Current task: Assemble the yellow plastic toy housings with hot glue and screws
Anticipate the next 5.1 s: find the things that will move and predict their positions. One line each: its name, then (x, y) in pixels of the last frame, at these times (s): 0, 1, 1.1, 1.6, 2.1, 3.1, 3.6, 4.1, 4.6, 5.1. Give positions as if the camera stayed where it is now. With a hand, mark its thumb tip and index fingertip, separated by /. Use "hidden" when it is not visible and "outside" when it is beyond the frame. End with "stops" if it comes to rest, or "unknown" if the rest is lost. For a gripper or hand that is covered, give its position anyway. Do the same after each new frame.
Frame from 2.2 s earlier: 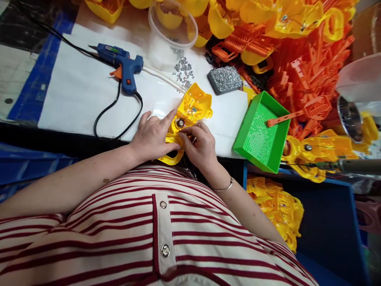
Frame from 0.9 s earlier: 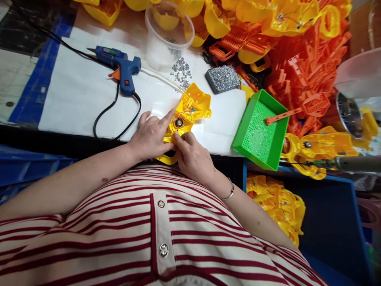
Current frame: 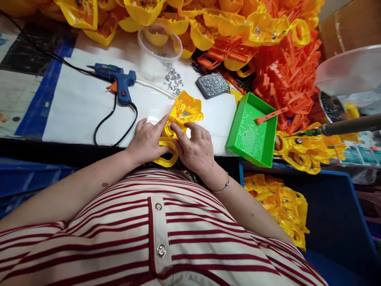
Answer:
left hand: (172, 147)/(166, 116) (171, 150)/(166, 117) (171, 150)/(166, 118) (174, 148)/(169, 117) (171, 142)/(172, 122) (176, 146)/(176, 127) (177, 146)/(172, 128) (175, 146)/(173, 129) (174, 146)/(174, 127) (175, 146)/(181, 127)
right hand: (174, 141)/(171, 126) (179, 116)/(173, 120) (180, 117)/(175, 121) (193, 102)/(191, 103) (183, 128)/(178, 124) (174, 137)/(170, 128) (180, 117)/(175, 118) (175, 113)/(169, 113) (181, 106)/(172, 107) (198, 102)/(196, 95)

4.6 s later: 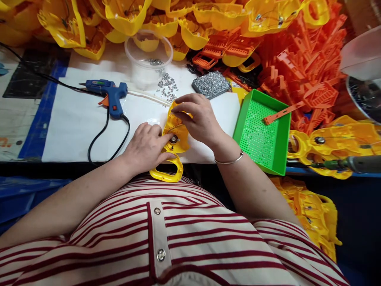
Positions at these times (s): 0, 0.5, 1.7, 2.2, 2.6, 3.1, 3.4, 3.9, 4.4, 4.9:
yellow plastic toy housing: (176, 137) (178, 136) (170, 137) (173, 144) (169, 134) (161, 133) stops
blue hot glue gun: (111, 94) (111, 94) (111, 94) (99, 79) (135, 91) (189, 109) (182, 112) stops
left hand: (172, 154)/(170, 135) (172, 155)/(178, 134) (175, 153)/(169, 133) (175, 153)/(170, 136) (171, 148)/(170, 130) (163, 141)/(161, 129) stops
right hand: (174, 113)/(166, 115) (193, 107)/(191, 100) (117, 109)/(127, 98) (107, 94)/(112, 92) unknown

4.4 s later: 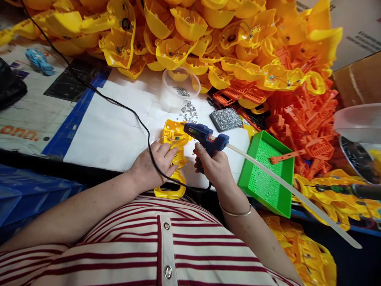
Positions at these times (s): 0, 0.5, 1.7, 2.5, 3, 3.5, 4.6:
yellow plastic toy housing: (176, 153) (176, 153) (177, 153) (176, 155) (178, 150) (174, 159) (184, 160)
blue hot glue gun: (205, 141) (206, 140) (205, 139) (183, 83) (128, 95) hidden (131, 100)
left hand: (178, 160)/(177, 149) (177, 160)/(177, 150) (177, 161)/(177, 150) (175, 162)/(177, 149) (175, 160)/(179, 144) (174, 163)/(175, 150) (180, 171)/(185, 157)
right hand: (194, 141)/(195, 156) (193, 141)/(195, 156) (193, 140)/(194, 154) (166, 81)/(168, 101) (107, 89)/(114, 97) unknown

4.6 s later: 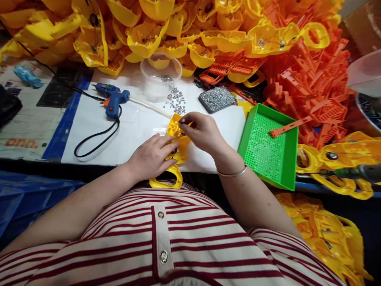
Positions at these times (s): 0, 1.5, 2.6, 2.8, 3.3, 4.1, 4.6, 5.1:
left hand: (174, 158)/(177, 145) (183, 126)/(183, 124) (186, 127)/(185, 120) (186, 126)/(187, 123) (183, 127)/(181, 112) (184, 136)/(178, 112) stops
right hand: (179, 126)/(175, 126) (188, 115)/(190, 124) (194, 111)/(195, 120) (192, 113)/(192, 121) (187, 113)/(192, 119) (192, 116)/(195, 117) (190, 116)/(192, 117) (188, 116)/(192, 117)

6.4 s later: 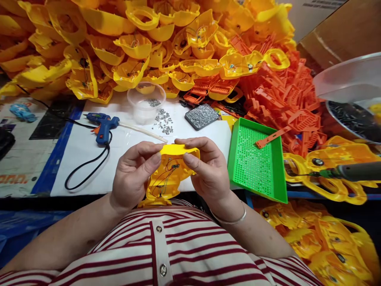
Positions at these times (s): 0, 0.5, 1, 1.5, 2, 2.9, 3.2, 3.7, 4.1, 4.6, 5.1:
yellow plastic toy housing: (167, 175) (168, 178) (176, 187) (182, 161) (181, 155) (186, 149) (186, 149) (185, 150) (186, 151) (185, 156) (183, 175)
left hand: (164, 154)/(159, 150) (158, 173)/(158, 167) (164, 192)/(169, 182) (149, 143)/(157, 131) (183, 171)/(167, 143) (166, 171)/(168, 157) (171, 173)/(170, 155) (175, 161)/(163, 151) (174, 156)/(172, 143) (169, 166)/(177, 153) (176, 186)/(185, 168)
right hand: (182, 153)/(187, 147) (181, 172)/(180, 150) (191, 182)/(185, 159) (201, 143)/(196, 133) (203, 136)/(199, 131) (216, 130)/(212, 126) (215, 131)/(211, 125) (213, 133)/(207, 126) (215, 134)/(208, 128) (200, 132)/(200, 124) (196, 156)/(197, 140)

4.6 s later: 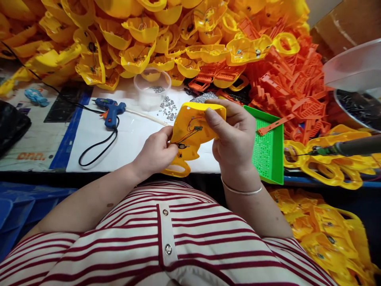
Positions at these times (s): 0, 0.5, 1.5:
yellow plastic toy housing: (189, 137) (188, 150) (203, 157)
left hand: (173, 148)/(181, 136) (180, 163)/(189, 148) (182, 169)/(200, 145)
right hand: (205, 109)/(205, 104) (200, 127)/(201, 117) (230, 167)/(223, 135)

